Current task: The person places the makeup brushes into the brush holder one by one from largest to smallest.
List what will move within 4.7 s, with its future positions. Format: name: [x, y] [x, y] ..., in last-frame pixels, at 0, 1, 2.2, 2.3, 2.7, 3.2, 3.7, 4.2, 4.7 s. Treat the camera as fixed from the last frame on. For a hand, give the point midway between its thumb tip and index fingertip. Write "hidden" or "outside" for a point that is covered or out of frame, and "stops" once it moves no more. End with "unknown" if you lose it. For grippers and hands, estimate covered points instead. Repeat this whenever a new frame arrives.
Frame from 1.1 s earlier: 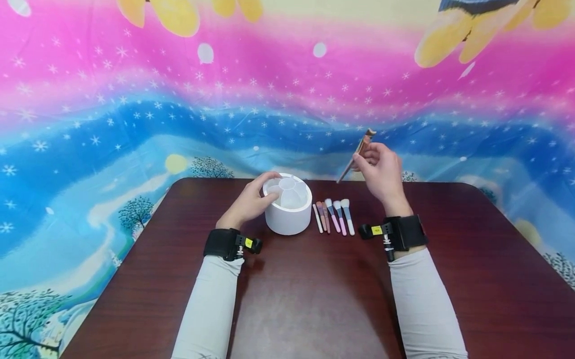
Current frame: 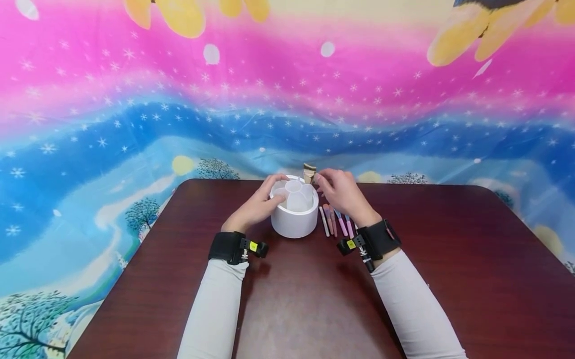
large white makeup brush: [352, 221] [352, 221] [361, 219] [363, 220] [368, 210] [367, 182] [353, 168] [330, 170] [322, 171]
right hand: [319, 175] [362, 187] [365, 218] [367, 218] [371, 209] [371, 179] [359, 163] [335, 166] [328, 169]

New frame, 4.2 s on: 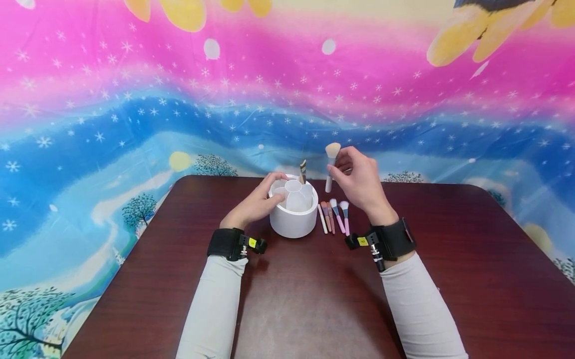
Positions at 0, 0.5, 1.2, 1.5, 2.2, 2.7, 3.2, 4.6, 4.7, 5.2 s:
large white makeup brush: [331, 168] [322, 169] [314, 178] [306, 177] stops
pink makeup brush with bright pink tip: [346, 218] [346, 218] [346, 218] [346, 218] [346, 218] [346, 218] [346, 218] [355, 206] [352, 201] [337, 174]
right hand: [335, 164] [328, 166] [321, 171] [328, 165] [353, 162] [356, 180] [353, 212] [359, 205] [356, 201] [342, 172]

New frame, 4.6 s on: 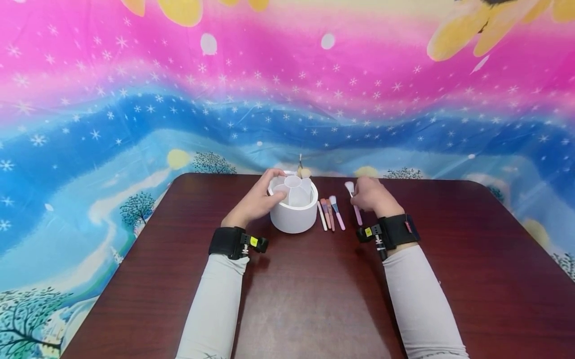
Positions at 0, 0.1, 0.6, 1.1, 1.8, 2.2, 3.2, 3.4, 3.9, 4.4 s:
pink makeup brush with bright pink tip: [355, 203] [351, 199] [337, 171] [324, 174] [319, 176] [313, 182] stops
right hand: [358, 203] [355, 198] [341, 169] [328, 172] [324, 175] [327, 172] [341, 195] [341, 203] [341, 208] [350, 206]

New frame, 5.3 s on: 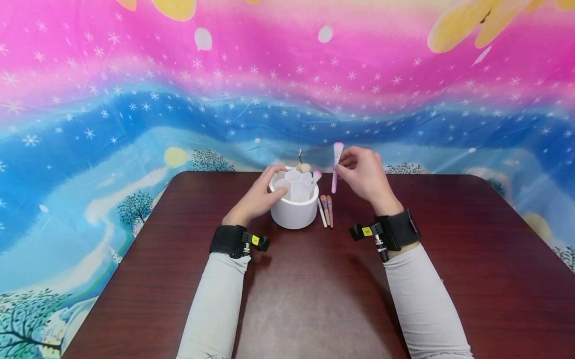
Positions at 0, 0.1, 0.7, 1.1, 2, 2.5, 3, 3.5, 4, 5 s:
light pink makeup brush: [336, 168] [333, 167] [320, 171] [316, 184] stops
small rose-brown makeup brush: [331, 211] [331, 211] [331, 211] [331, 211] [331, 211] [331, 211] [330, 211] [339, 212] [344, 211] [340, 181]
right hand: [339, 165] [337, 164] [326, 169] [327, 167] [335, 176] [335, 196] [333, 206] [342, 208] [344, 208] [342, 177]

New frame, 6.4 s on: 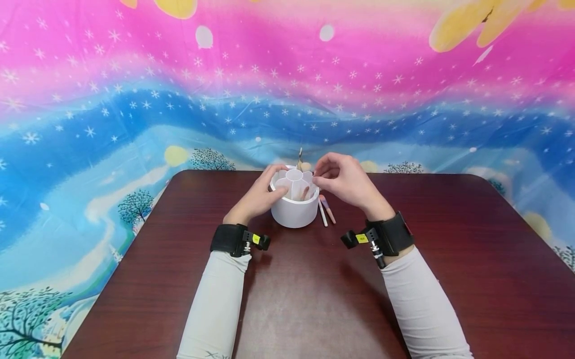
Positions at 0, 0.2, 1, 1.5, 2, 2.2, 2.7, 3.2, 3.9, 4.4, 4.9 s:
small rose-brown makeup brush: [328, 209] [328, 209] [328, 209] [328, 209] [332, 209] [334, 207] [341, 196] [339, 183] [325, 173] [311, 179] [305, 185]
right hand: [318, 176] [322, 172] [339, 179] [330, 200] [332, 206] [338, 206] [344, 195] [339, 181] [326, 170] [314, 174] [314, 174]

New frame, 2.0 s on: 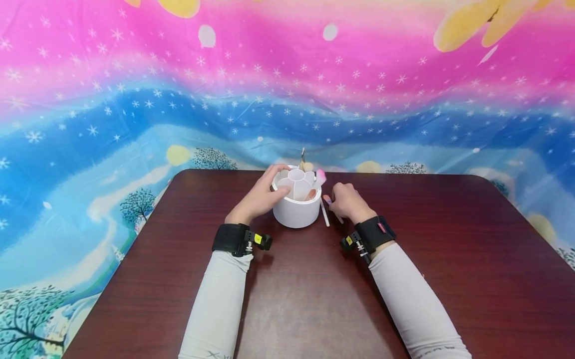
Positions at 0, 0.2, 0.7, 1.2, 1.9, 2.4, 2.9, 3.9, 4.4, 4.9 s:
small rose-brown makeup brush: [334, 209] [336, 208] [343, 196] [341, 183] [328, 173] [313, 179] [308, 185] [306, 194] stops
right hand: [335, 207] [340, 206] [346, 195] [342, 181] [329, 170] [317, 174] [316, 174] [338, 182] [329, 205] [333, 213]

